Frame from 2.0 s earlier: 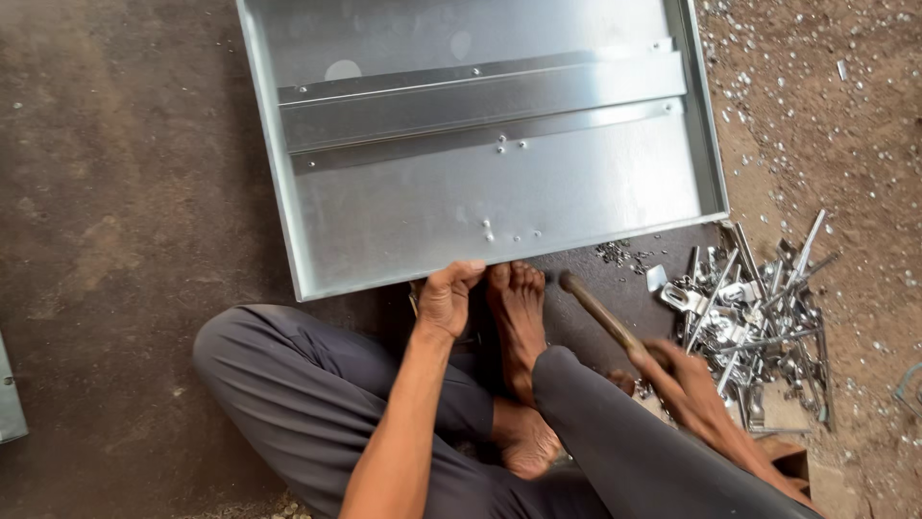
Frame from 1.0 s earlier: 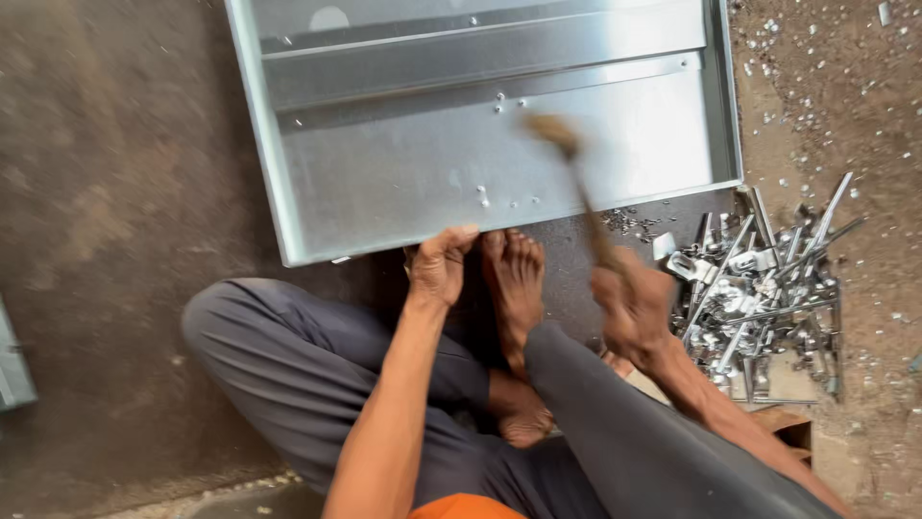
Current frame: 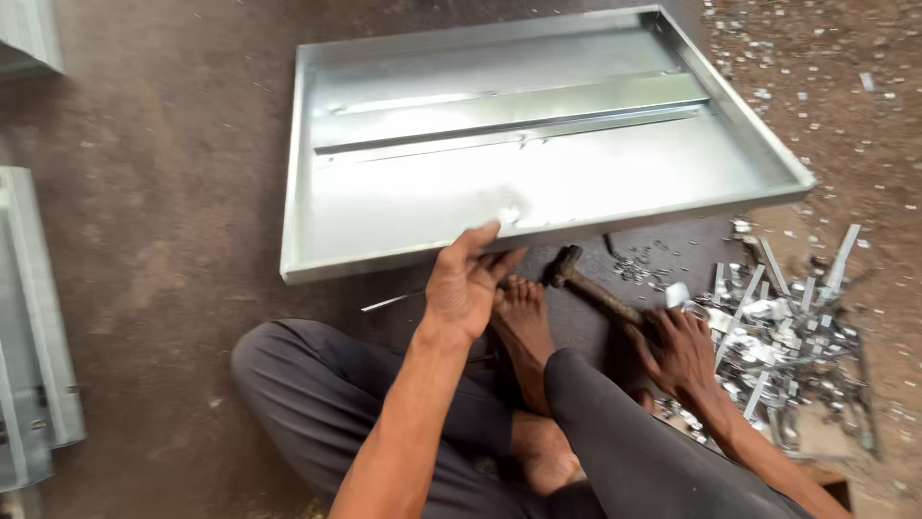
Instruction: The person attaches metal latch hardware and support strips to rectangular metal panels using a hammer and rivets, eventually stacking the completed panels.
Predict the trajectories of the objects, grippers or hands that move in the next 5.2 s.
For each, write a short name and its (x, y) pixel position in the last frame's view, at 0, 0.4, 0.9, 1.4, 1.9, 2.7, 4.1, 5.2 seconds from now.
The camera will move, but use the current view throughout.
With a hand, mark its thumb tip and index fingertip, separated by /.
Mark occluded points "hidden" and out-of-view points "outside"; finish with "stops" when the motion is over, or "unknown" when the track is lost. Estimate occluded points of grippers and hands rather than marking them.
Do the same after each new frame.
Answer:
metal panel with support strip: (519, 137) (520, 87) (511, 131) (509, 120) (496, 114) (501, 107) (375, 21) (511, 150)
wooden-handled hammer: (605, 297) (549, 259) (572, 276) (587, 288) (564, 266) (687, 317) (674, 313) (674, 313)
metal sliding latch bolt: (401, 300) (401, 300) (401, 300) (401, 300) (401, 300) (401, 300) (401, 300) (315, 291)
left hand: (488, 229)/(500, 227) (467, 134)/(479, 140) (472, 230)/(481, 236) (345, 190)/(322, 209) (387, 215)/(358, 211) (390, 214)/(354, 207) outside (353, 243)/(364, 249)
right hand: (635, 334)/(652, 310) (453, 221)/(462, 180) (505, 248)/(520, 220) (601, 323)/(624, 295) (594, 317)/(583, 314) (502, 290)/(517, 284) (645, 295)/(599, 284) (616, 298)/(603, 296)

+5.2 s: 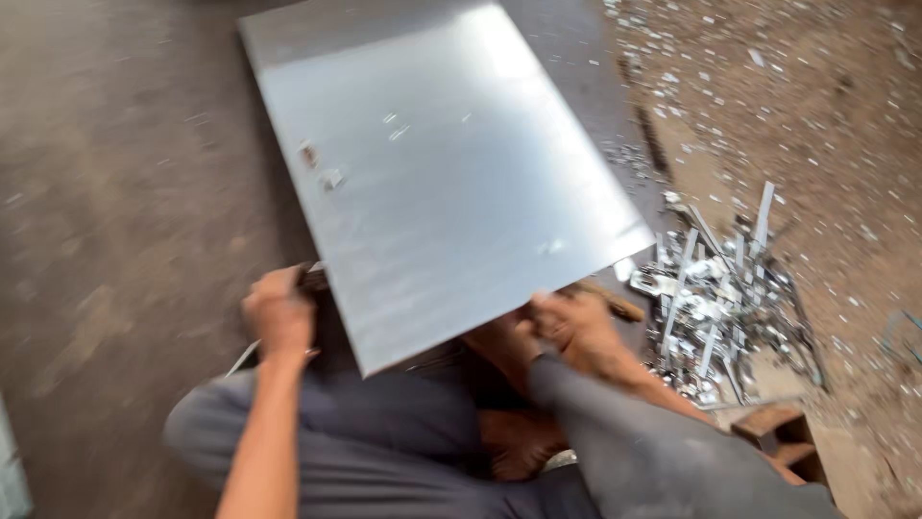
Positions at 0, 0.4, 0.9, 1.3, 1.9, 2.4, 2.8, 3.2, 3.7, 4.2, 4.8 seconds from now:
metal panel with support strip: (432, 170) (415, 207) stops
metal sliding latch bolt: (267, 332) (285, 318) (275, 314) (376, 203) (352, 210) stops
left hand: (298, 279)/(310, 283) (300, 294)/(296, 280) (290, 281)/(281, 276) (443, 205)/(450, 198) (401, 187)/(404, 185) (395, 193)/(386, 182) (389, 195)/(377, 191) (390, 197)/(383, 188) stops
right hand: (545, 292)/(536, 292) (627, 218)/(628, 213) (603, 179)/(603, 171) (585, 191)/(588, 191) (497, 154)/(500, 158) (393, 171)/(394, 172) (401, 173)/(400, 177) (392, 177)/(395, 179) (396, 176)/(395, 176) (395, 175)/(393, 170) (392, 179)/(390, 181)

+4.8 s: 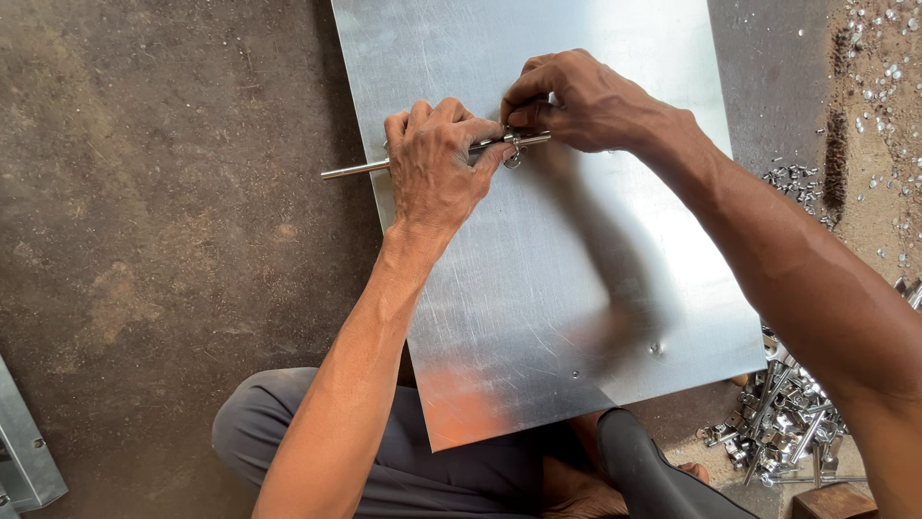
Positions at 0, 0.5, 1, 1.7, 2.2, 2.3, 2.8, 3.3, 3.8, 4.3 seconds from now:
metal panel with support strip: (547, 195) (547, 195) (547, 195) (547, 195) (549, 209) (559, 236) hidden (595, 98) (532, 75) outside
metal sliding latch bolt: (444, 156) (426, 158) (420, 180) (404, 202) (409, 239) (450, 259) (580, 338) (625, 366) (632, 402) (578, 362)
left hand: (516, 153)/(503, 136) (504, 151)/(499, 130) (499, 151)/(498, 134) (495, 160)/(496, 139) (435, 316)/(432, 206) (472, 395)/(455, 227) unknown
right hand: (515, 121)/(509, 119) (542, 95)/(535, 86) (512, 159)/(506, 160) (511, 161)/(520, 159) (545, 135)/(532, 103) (592, 121)/(574, 73) outside (648, 189)/(604, 165) (654, 210)/(603, 170) (506, 328)/(501, 290)

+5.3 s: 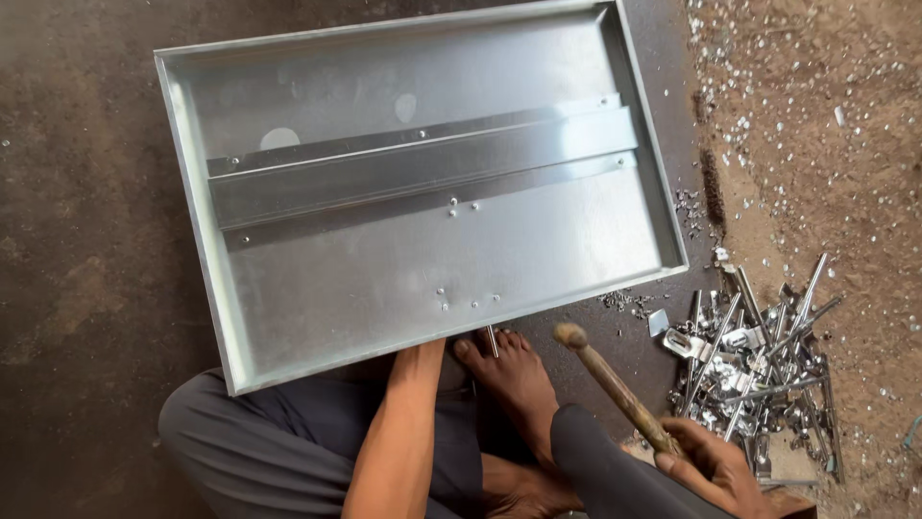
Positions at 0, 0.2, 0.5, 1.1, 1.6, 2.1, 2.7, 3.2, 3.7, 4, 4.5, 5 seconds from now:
metal panel with support strip: (421, 180) (425, 178) (429, 178) (424, 175) (429, 171) (473, 180) (474, 184) (475, 182) (478, 179) (494, 192) (506, 173) (530, 97)
wooden-handled hammer: (619, 392) (561, 309) (543, 253) (577, 218) (590, 254) (651, 216) (641, 214) (559, 243) (633, 210) (574, 249) (613, 369) (564, 277)
metal sliding latch bolt: (493, 342) (493, 342) (493, 342) (493, 342) (493, 342) (547, 335) (538, 334) (539, 327) (539, 327) (539, 327) (539, 327) (629, 253)
left hand: (404, 251)/(434, 239) (406, 247)/(436, 235) (407, 243)/(438, 230) (411, 243)/(442, 230) (411, 245)/(444, 233) (450, 262)/(484, 250) (506, 350)/(519, 334) (463, 298)/(519, 244) (461, 296)/(519, 244) (464, 307)/(522, 249) (476, 316)/(517, 252) (473, 221)/(494, 212)
right hand: (662, 427)/(656, 417) (605, 371)/(598, 371) (571, 313)/(568, 319) (601, 313)/(597, 333) (596, 338)/(598, 343) (628, 291)/(651, 280) (618, 289)/(638, 278) (575, 314)/(574, 327) (634, 319)/(616, 329) (607, 319)/(606, 339) (642, 407)/(644, 415) (715, 220)/(747, 156)

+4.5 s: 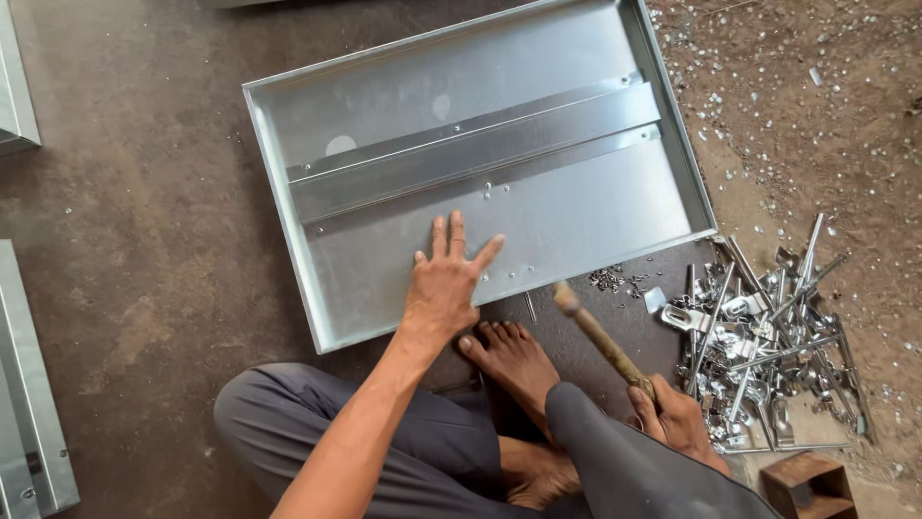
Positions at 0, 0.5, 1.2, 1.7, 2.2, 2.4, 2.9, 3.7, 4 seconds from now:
metal panel with support strip: (475, 166) (485, 106) outside outside outside outside outside outside outside
wooden-handled hammer: (608, 346) (554, 262) stops
metal sliding latch bolt: (530, 306) (582, 223) hidden hidden hidden hidden hidden hidden hidden
left hand: (463, 302)/(494, 238) (433, 207)/(450, 197) outside outside outside outside outside outside outside
right hand: (633, 376)/(637, 384) (669, 187)/(685, 122) (506, 211)/(491, 189) outside outside outside outside outside outside

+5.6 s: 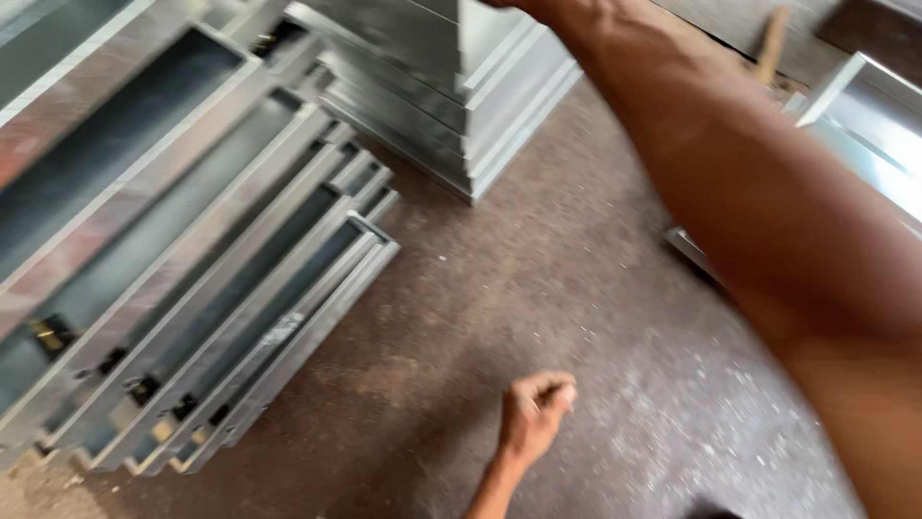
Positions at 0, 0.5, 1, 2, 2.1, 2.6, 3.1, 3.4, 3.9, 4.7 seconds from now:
left hand: (570, 388)/(576, 389) (457, 128)/(465, 120) (585, 116)/(560, 94) outside outside outside outside outside outside outside

